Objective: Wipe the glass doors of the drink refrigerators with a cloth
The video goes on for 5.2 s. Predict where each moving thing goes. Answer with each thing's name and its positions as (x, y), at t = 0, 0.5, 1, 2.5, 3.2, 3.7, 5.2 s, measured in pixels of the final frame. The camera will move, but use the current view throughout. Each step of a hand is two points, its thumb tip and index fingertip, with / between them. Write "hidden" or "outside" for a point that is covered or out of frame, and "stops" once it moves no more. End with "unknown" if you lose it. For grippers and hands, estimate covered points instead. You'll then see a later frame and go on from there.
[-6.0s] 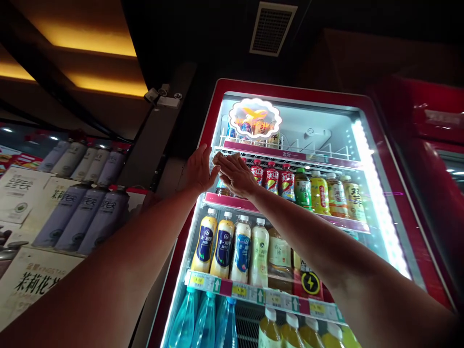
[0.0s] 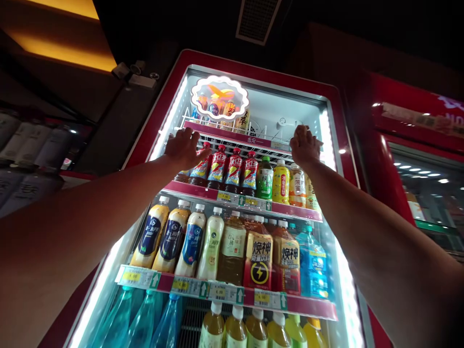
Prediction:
brown cleaning cloth: (307, 138) (298, 137) (275, 130) (232, 120) (180, 114) (157, 123) (254, 138)
left hand: (211, 148)/(199, 135) (214, 153)/(208, 136) (212, 154)/(209, 135) (164, 157)/(171, 145) (144, 157)/(156, 154) (143, 158)/(151, 157) (202, 159)/(197, 144)
right hand: (290, 139)/(294, 127) (283, 133)/(291, 124) (261, 133)/(266, 123) (217, 118)/(226, 110) (167, 120)/(174, 107) (145, 132)/(148, 119) (237, 143)/(241, 130)

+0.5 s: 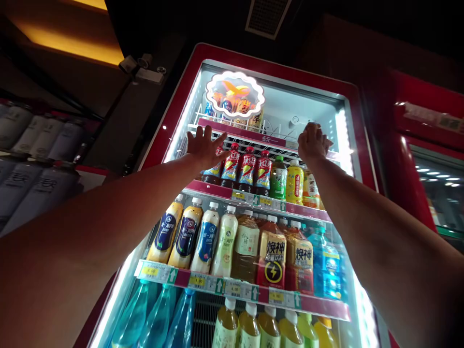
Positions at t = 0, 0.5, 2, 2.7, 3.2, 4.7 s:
brown cleaning cloth: (316, 136) (293, 129) (248, 117) (196, 110) (173, 119) (272, 137)
left hand: (232, 151)/(225, 133) (229, 152)/(225, 133) (181, 154)/(187, 142) (161, 154)/(172, 150) (160, 154)/(167, 153) (220, 157)/(213, 141)
right hand: (301, 131)/(308, 122) (278, 131)/(283, 121) (233, 115)/(242, 106) (183, 116)/(190, 103) (162, 128)/(164, 114) (255, 141)/(257, 128)

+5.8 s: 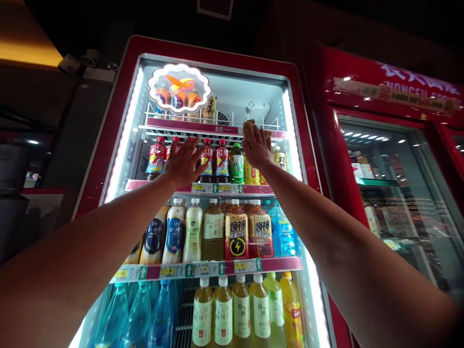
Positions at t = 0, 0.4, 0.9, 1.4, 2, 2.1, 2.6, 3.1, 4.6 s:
brown cleaning cloth: (255, 133) (275, 135) (297, 136) (305, 141) (305, 153) (307, 149) (305, 147) (290, 144) (231, 140)
left hand: (207, 164)/(207, 147) (212, 159)/(208, 147) (224, 159)/(211, 143) (223, 163)/(218, 142) (226, 175)/(226, 158) (225, 176)/(226, 158) (223, 176)/(227, 158) (224, 177)/(228, 159) (173, 163)/(176, 147)
right hand: (245, 141)/(247, 127) (264, 142)/(266, 128) (287, 144)/(288, 132) (294, 148)/(297, 136) (294, 162)/(294, 148) (295, 157)/(297, 145) (289, 153)/(292, 140) (275, 149)/(278, 137) (219, 148)/(224, 134)

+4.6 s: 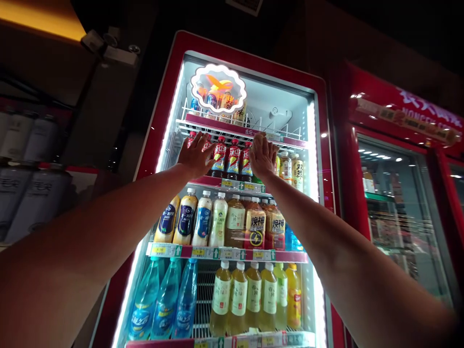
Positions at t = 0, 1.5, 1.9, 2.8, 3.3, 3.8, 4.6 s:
brown cleaning cloth: (263, 145) (224, 139) (215, 134) (186, 130) (161, 136) (171, 147) (222, 149)
left hand: (215, 160)/(216, 145) (192, 164)/(195, 146) (180, 157)/(175, 139) (164, 166)/(167, 153) (155, 168)/(159, 168) (160, 168)/(167, 153) (186, 170)/(182, 149)
right hand: (252, 151)/(257, 138) (215, 149)/(217, 135) (204, 143)/(209, 129) (172, 140)/(178, 125) (154, 148)/(152, 133) (167, 160)/(165, 144) (212, 162)/(212, 145)

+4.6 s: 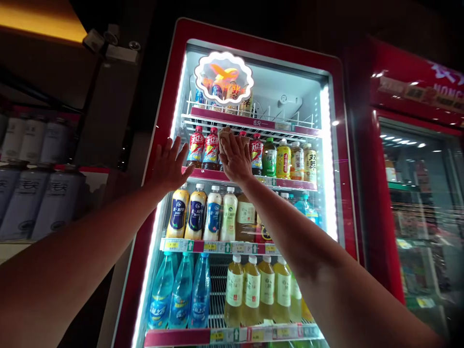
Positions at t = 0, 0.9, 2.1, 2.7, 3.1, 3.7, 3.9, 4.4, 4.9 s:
brown cleaning cloth: (231, 141) (267, 148) (310, 162) (340, 161) (347, 161) (347, 163) (341, 175) (342, 178) (339, 181)
left hand: (195, 165)/(189, 144) (210, 159)/(190, 141) (212, 160)/(192, 143) (222, 172)/(222, 158) (278, 180)/(282, 163) (282, 185)/(288, 170) (282, 186)/(288, 170) (283, 186)/(289, 170) (286, 187)/(288, 170)
right hand: (220, 156)/(220, 138) (256, 163)/(257, 147) (301, 173)/(300, 157) (324, 169)/(325, 156) (330, 168)/(332, 155) (331, 170)/(334, 156) (329, 185)/(329, 168) (329, 190)/(327, 174) (328, 191)/(327, 175)

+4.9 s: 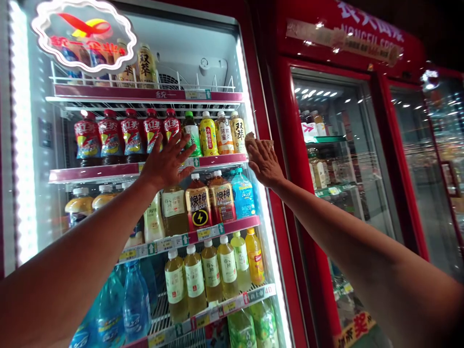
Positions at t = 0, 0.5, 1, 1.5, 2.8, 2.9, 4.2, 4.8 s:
brown cleaning cloth: (257, 146) (258, 147) (239, 143) (229, 146) (192, 150) (190, 149) (128, 153) (107, 151)
left hand: (194, 165)/(196, 146) (194, 168)/(198, 145) (194, 171)/(197, 146) (190, 178)/(193, 151) (140, 196)/(148, 170) (138, 196)/(146, 170) (96, 205)/(108, 179) (71, 209)/(84, 179)
right hand: (248, 160)/(248, 143) (243, 159)/(245, 143) (226, 157)/(229, 139) (215, 158)/(220, 138) (177, 165)/(182, 147) (173, 163)/(181, 144) (115, 174)/(116, 151) (89, 171)/(92, 148)

